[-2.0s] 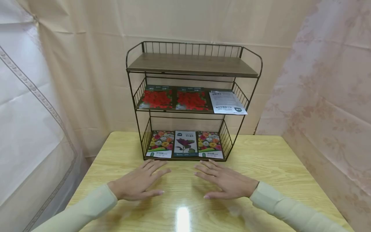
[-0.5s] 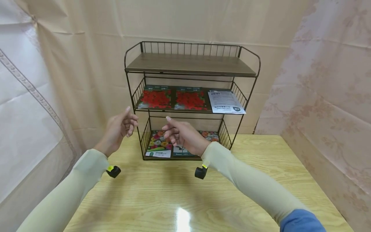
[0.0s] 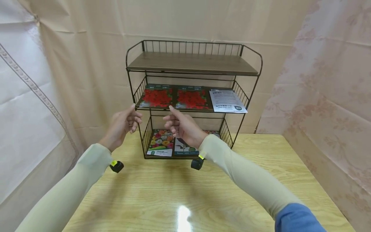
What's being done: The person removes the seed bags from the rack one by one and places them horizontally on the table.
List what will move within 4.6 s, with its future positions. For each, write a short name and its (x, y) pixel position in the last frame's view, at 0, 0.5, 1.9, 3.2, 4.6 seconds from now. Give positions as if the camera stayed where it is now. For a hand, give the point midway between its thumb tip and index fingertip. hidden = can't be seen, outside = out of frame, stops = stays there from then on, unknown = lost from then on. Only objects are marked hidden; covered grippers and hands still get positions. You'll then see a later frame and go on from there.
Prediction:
red flower seed packet: (157, 97) (157, 97) (156, 98) (152, 108) (148, 127)
left hand: (139, 111) (140, 110) (143, 111) (138, 126) (131, 150)
right hand: (168, 113) (165, 109) (164, 114) (162, 127) (159, 153)

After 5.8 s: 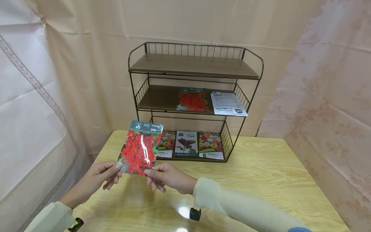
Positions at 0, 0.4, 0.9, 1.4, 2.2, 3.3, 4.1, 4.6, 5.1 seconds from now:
red flower seed packet: (140, 149) (135, 156) (133, 160) (128, 164) (124, 170) (115, 181) (111, 190) (108, 191) (106, 194)
left hand: (120, 171) (116, 178) (113, 181) (109, 184) (105, 191) (97, 202) (91, 210) (88, 215) unknown
right hand: (148, 179) (143, 185) (140, 188) (135, 191) (131, 196) (120, 207) (115, 212) (114, 214) (113, 218)

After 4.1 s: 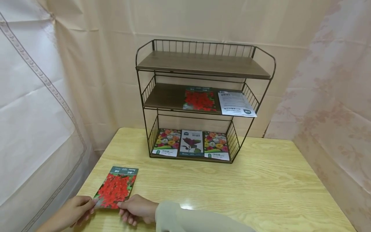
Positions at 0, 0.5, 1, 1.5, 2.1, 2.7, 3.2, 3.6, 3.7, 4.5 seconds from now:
red flower seed packet: (116, 188) (114, 189) (112, 192) (110, 193) (112, 197) stops
right hand: (120, 209) (119, 211) (118, 215) (118, 217) (118, 207) (131, 187) (145, 171) (157, 160) (159, 158) (180, 136)

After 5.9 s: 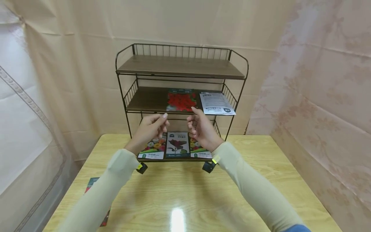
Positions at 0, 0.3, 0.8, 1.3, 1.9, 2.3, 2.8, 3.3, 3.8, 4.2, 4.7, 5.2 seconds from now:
red flower seed packet: (182, 101) (182, 101) (182, 100) (183, 101) (180, 101) (181, 101) (177, 102) (173, 105) (170, 109) (167, 112) (163, 118) (160, 122)
left hand: (168, 120) (170, 118) (170, 115) (169, 116) (170, 116) (169, 117) (167, 120) (162, 126) (159, 132) (156, 136) (150, 143) (147, 149)
right hand: (190, 114) (193, 114) (194, 112) (193, 114) (192, 117) (192, 119) (190, 122) (187, 126) (185, 131) (182, 136) (179, 143) (176, 148)

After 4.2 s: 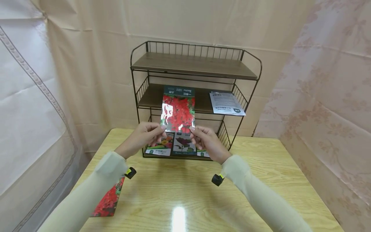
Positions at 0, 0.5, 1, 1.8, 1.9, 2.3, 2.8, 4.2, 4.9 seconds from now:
red flower seed packet: (178, 110) (174, 115) (171, 119) (168, 128) (167, 130) (164, 133) (161, 139) (155, 150) (152, 155)
left hand: (166, 133) (160, 139) (157, 144) (152, 155) (151, 156) (148, 160) (145, 165) (139, 175) (138, 179)
right hand: (192, 134) (188, 140) (185, 145) (182, 156) (181, 157) (178, 162) (175, 166) (167, 176) (163, 180)

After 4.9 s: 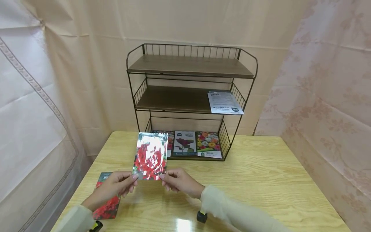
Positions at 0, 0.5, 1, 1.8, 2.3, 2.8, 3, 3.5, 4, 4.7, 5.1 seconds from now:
red flower seed packet: (151, 156) (147, 162) (145, 167) (142, 177) (141, 181) (139, 186) (139, 188) (137, 190) stops
left hand: (137, 180) (134, 185) (132, 190) (129, 201) (128, 205) (126, 210) (124, 212) (123, 215) (121, 217) stops
right hand: (163, 181) (159, 186) (156, 189) (153, 196) (151, 202) (150, 207) (150, 209) (149, 211) (147, 211) (144, 215) (145, 218)

